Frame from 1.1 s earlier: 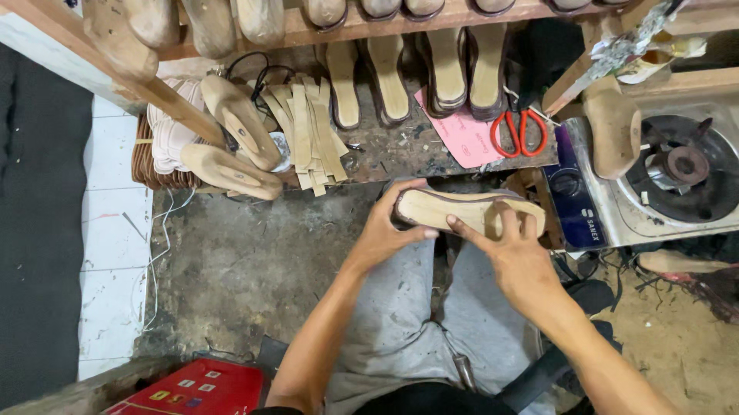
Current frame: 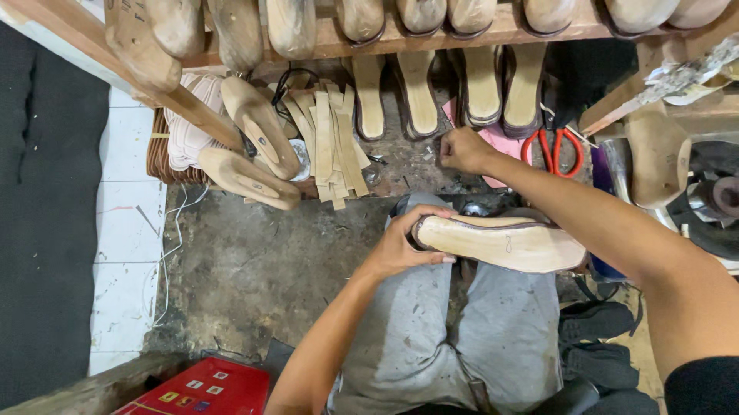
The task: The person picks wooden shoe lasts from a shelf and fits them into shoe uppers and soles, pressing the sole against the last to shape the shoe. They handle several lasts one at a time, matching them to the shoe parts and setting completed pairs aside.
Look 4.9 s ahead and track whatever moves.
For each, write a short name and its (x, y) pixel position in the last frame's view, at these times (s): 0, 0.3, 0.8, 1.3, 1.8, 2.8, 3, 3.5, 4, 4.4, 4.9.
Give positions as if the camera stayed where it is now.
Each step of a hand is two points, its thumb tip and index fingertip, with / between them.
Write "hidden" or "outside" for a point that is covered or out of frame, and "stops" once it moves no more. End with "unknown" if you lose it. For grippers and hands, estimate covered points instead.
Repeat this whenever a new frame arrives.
wooden shoe last with tan insole and brown upper: (499, 242) (499, 242) (506, 240) (510, 242) (509, 244) (509, 240) (504, 246) (515, 249) (513, 244) stops
cobbler's hammer with black handle: (562, 401) (562, 401) (562, 401) (562, 401) (562, 401) (562, 401) (562, 401) (539, 293) (511, 247) (520, 249) (511, 254)
right hand: (438, 162)/(439, 154) (463, 180)/(455, 174) (462, 247)/(460, 235) (465, 246)/(457, 231) (456, 223)/(460, 215) (462, 242)/(464, 214) (528, 357)/(525, 325) (537, 331)/(546, 305) (497, 271)/(504, 279) (501, 265)/(503, 266) (496, 269)/(496, 260)

